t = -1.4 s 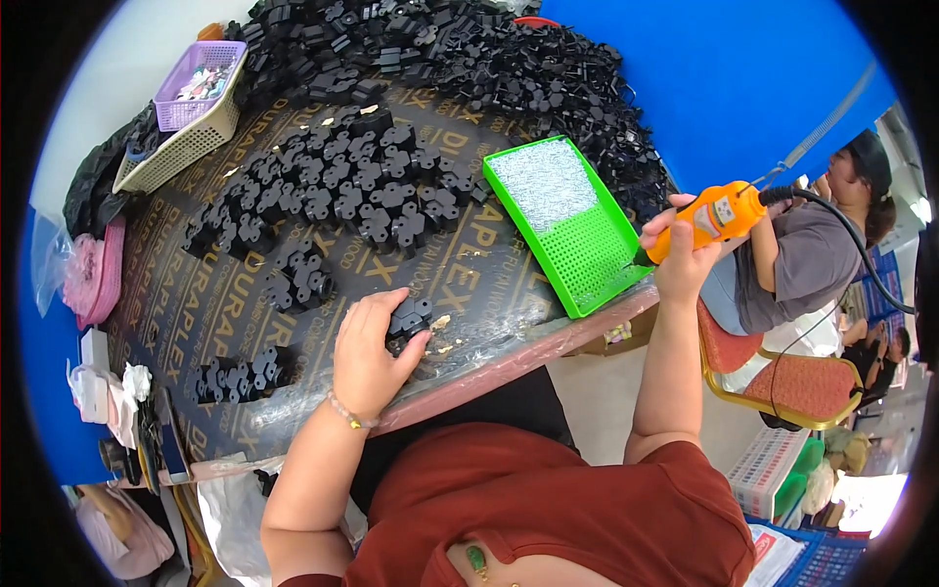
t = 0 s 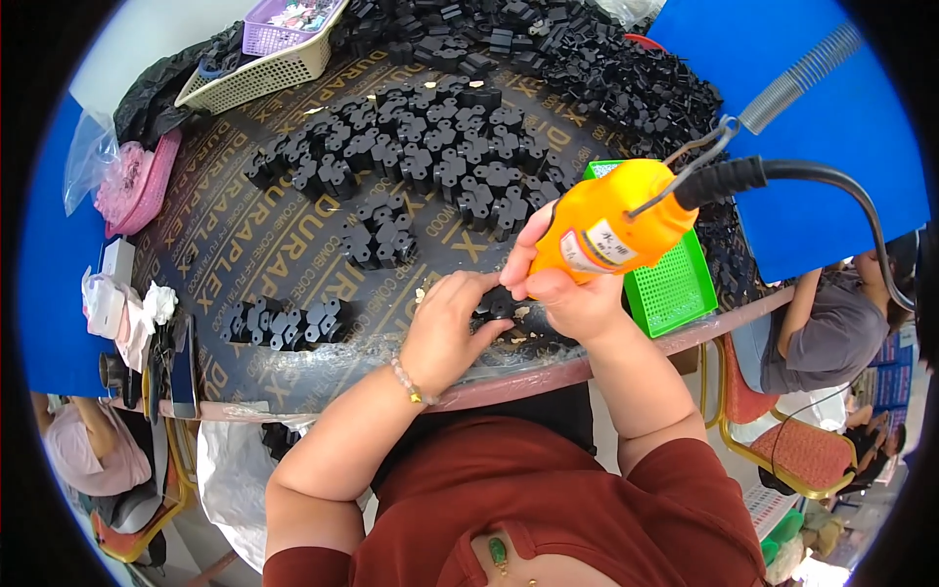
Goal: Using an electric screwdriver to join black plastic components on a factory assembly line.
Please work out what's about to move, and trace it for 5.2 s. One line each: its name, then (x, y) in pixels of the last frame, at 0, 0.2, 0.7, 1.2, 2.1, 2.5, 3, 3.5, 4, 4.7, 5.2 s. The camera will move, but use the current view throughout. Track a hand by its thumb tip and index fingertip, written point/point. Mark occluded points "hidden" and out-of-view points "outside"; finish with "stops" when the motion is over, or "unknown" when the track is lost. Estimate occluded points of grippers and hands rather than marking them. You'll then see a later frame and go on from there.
orange electric screwdriver: (609, 223) (608, 219) (776, 250) (805, 296) (611, 248) (564, 237) (766, 329) (786, 286) (793, 304) (663, 260) (641, 243)
black plastic component: (496, 305) (497, 305) (497, 303) (497, 301) (490, 308) (494, 316) (360, 314) stops
black plastic component: (359, 244) (359, 244) (359, 244) (359, 244) (359, 244) (359, 244) (359, 244) (374, 239) (500, 317) (506, 313) (508, 313)
left hand: (504, 327)/(499, 281) (503, 324)/(499, 279) (506, 325)/(499, 279) (504, 324)/(494, 276) (507, 325)/(497, 284) (511, 323)/(496, 290) (370, 333)/(348, 287) (394, 263)/(377, 219) (507, 334)/(504, 287) stops
right hand: (532, 282)/(531, 224) (518, 262)/(529, 217) (746, 236)/(746, 227) (794, 292)/(778, 248) (542, 301)/(517, 227) (472, 303)/(483, 244) (755, 372)/(728, 267) (756, 273)/(759, 255) (773, 305)/(766, 264) (600, 312)/(572, 235) (560, 276)/(563, 235)

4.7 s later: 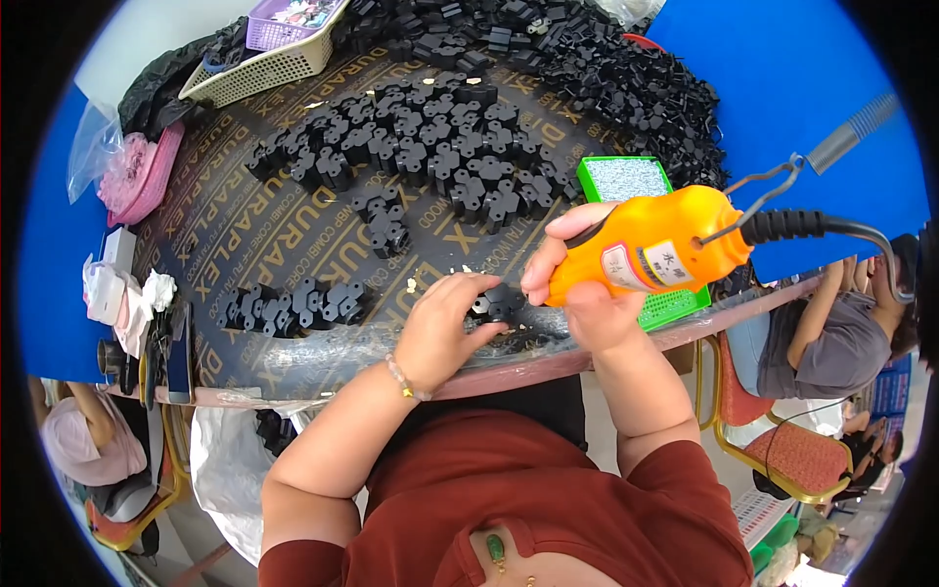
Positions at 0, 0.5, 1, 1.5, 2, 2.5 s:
orange electric screwdriver: (646, 247) (627, 232) (761, 262) (797, 319) (618, 251) (571, 249)
right hand: (580, 296)/(558, 222) (545, 263)/(550, 224) (725, 254)/(727, 238) (781, 335)/(766, 269) (541, 325)/(507, 231) (487, 315)/(490, 249)

